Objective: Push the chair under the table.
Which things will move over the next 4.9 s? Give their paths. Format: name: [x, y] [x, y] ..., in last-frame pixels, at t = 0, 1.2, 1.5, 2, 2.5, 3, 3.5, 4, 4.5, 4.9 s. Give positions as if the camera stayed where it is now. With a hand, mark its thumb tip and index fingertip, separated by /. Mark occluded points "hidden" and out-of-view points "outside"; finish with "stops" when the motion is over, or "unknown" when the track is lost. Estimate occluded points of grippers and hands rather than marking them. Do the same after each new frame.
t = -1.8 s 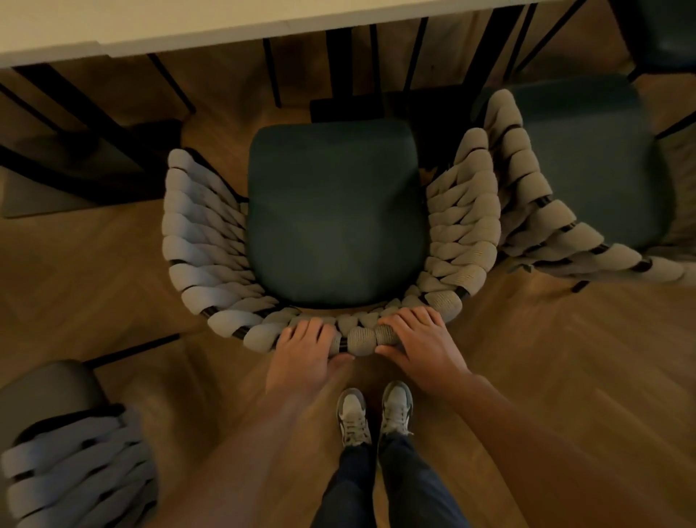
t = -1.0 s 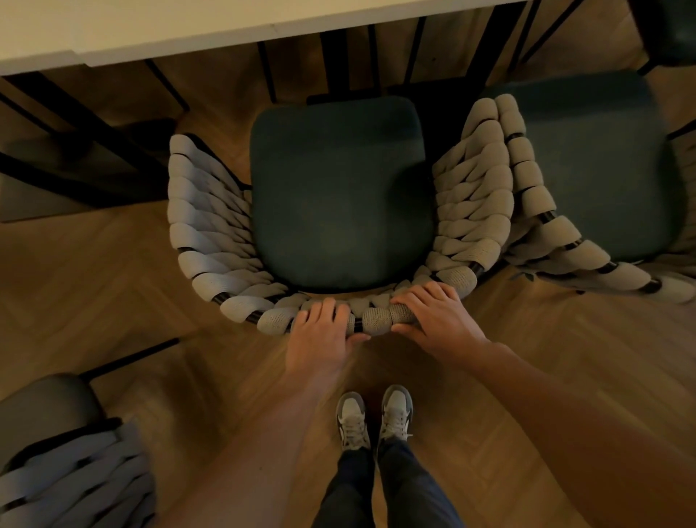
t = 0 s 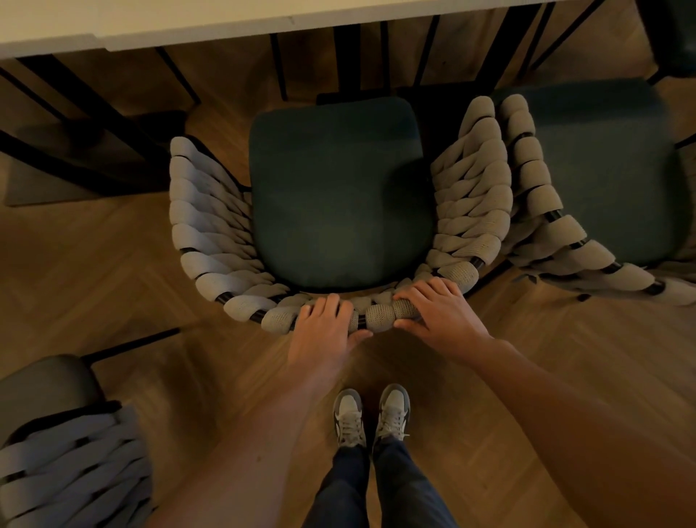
woven-back chair with grey seat: [63, 441] [63, 441] [63, 441] [63, 441] [63, 441] [63, 441] outside outside outside outside
left hand: [371, 325]/[347, 310] [363, 326]/[345, 306] [358, 324]/[341, 307] [285, 383]/[276, 366] outside outside outside outside outside outside
right hand: [395, 321]/[395, 295] [389, 316]/[389, 291] [383, 316]/[385, 291] [308, 383]/[308, 350] outside outside outside outside outside outside

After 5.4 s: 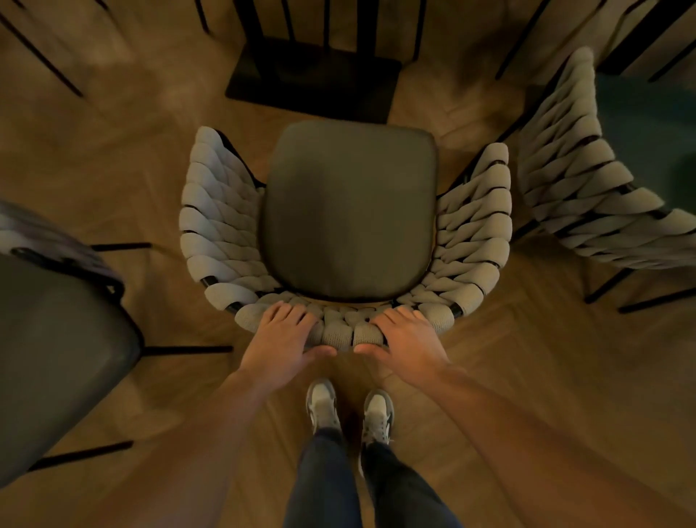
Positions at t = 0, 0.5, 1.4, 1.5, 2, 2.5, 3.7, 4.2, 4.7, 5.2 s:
woven-back chair with grey seat: [348, 223] [359, 182] [374, 147] [377, 143] [379, 132] [370, 151] stops
left hand: [338, 345]/[317, 319] [333, 253]/[318, 240] [364, 183]/[349, 174] [368, 176]/[353, 168] [376, 156]/[358, 154] [365, 146]/[353, 135] outside outside outside outside
right hand: [355, 338]/[372, 322] [348, 243]/[369, 251] [382, 184]/[394, 179] [386, 176]/[397, 172] [393, 154]/[403, 154] [383, 161]/[395, 144] outside/[1, 421] outside outside outside

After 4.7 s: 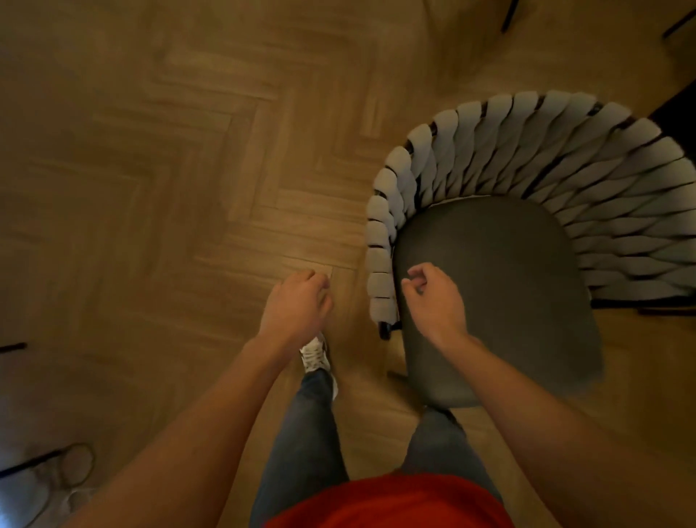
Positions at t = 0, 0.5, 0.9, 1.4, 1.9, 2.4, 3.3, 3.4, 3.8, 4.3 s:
woven-back chair with grey seat: [506, 272] [506, 272] [506, 272] [492, 268] [492, 262] [513, 237] [621, 195] [631, 188] [661, 139] [691, 110]
left hand: [328, 291]/[326, 287] [293, 173]/[293, 173] [396, 83]/[397, 89] [463, 89]/[488, 98] [465, 105]/[494, 133] [467, 98]/[496, 116] [523, 124]/[546, 123] [531, 124]/[552, 122] [556, 116]/[564, 107] [610, 50]/[605, 39]
right hand: [404, 278]/[406, 276] [379, 192]/[388, 191] [436, 124]/[455, 144] [439, 123]/[445, 149] [436, 119]/[439, 148] [441, 110]/[441, 144] [512, 145]/[514, 172] [520, 146]/[524, 172] [549, 143]/[559, 158] [619, 173]/[627, 213]

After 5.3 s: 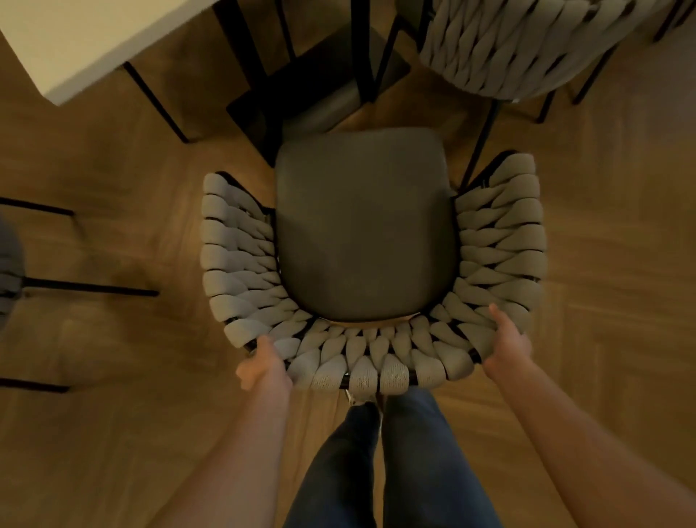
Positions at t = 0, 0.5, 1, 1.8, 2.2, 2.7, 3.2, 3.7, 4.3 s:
woven-back chair with grey seat: [368, 240] [341, 173] [341, 138] [335, 134] [335, 139] [340, 143] [333, 154] stops
left hand: [265, 338]/[263, 355] [281, 277]/[282, 303] [304, 220]/[310, 252] [306, 197]/[303, 235] [309, 198]/[315, 218] [322, 195]/[331, 215] [222, 244]/[231, 263] outside outside
right hand: [483, 303]/[488, 311] [463, 168]/[468, 184] [466, 96]/[477, 116] [458, 74]/[470, 94] [462, 91]/[471, 104] [473, 86]/[490, 97] [319, 132]/[325, 125] [93, 288]/[104, 285] outside

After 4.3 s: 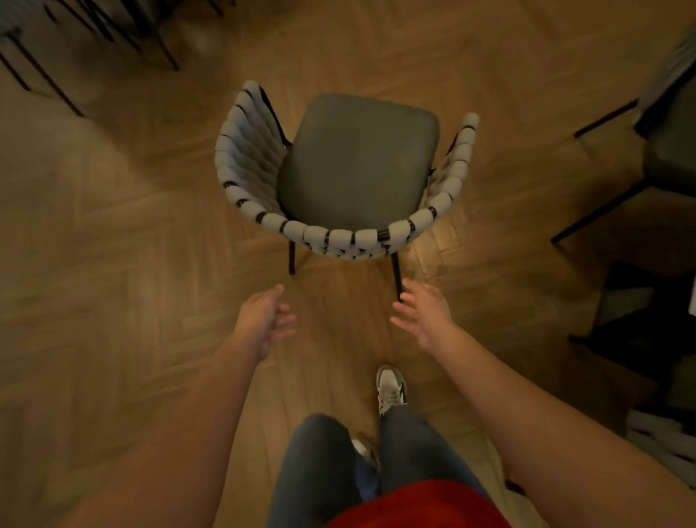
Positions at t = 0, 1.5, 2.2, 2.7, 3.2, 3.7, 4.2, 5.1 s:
woven-back chair with grey seat: [353, 174] [395, 173] [455, 191] [491, 218] [505, 212] [511, 196] [511, 203] [502, 213]
left hand: [281, 288]/[281, 295] [292, 162]/[283, 164] [367, 117]/[365, 116] [429, 108]/[431, 105] [460, 89]/[460, 88] [487, 59]/[486, 63] [487, 59]/[487, 64] [479, 61]/[478, 65]
right hand: [401, 283]/[409, 284] [410, 228]/[422, 238] [410, 233]/[417, 252] [418, 233]/[417, 242] [435, 203]/[438, 210] [441, 163]/[442, 172] [444, 168]/[438, 186] [434, 175]/[422, 195]

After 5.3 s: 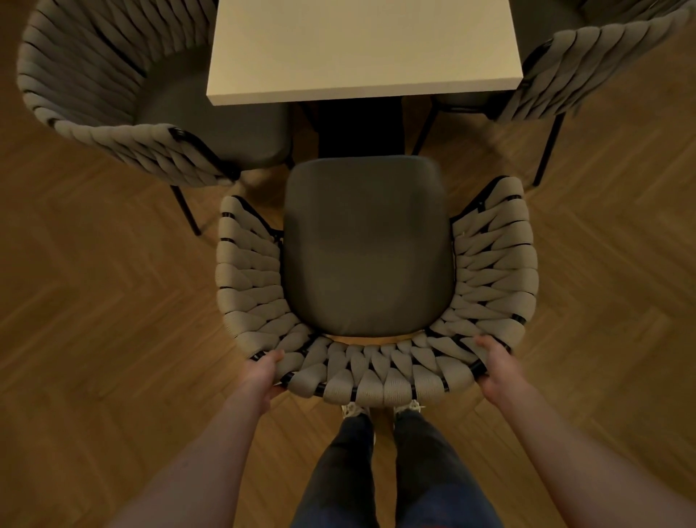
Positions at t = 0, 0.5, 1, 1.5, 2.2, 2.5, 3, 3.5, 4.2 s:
woven-back chair with grey seat: [174, 101] [174, 101] [174, 101] [174, 101] [174, 101] [174, 101] [166, 76] [147, 59] [134, 47]
left hand: [286, 351]/[276, 353] [246, 346]/[240, 349] [140, 364]/[148, 367] [28, 334]/[32, 340] outside outside [3, 43]/[9, 49] outside/[59, 3] outside/[99, 3]
right hand: [469, 338]/[478, 339] [457, 310]/[468, 298] [289, 318]/[288, 314] [131, 284]/[121, 286] [31, 147]/[31, 149] [32, 111]/[61, 134] [69, 112]/[82, 136] [61, 101]/[70, 123] [53, 98]/[66, 129]

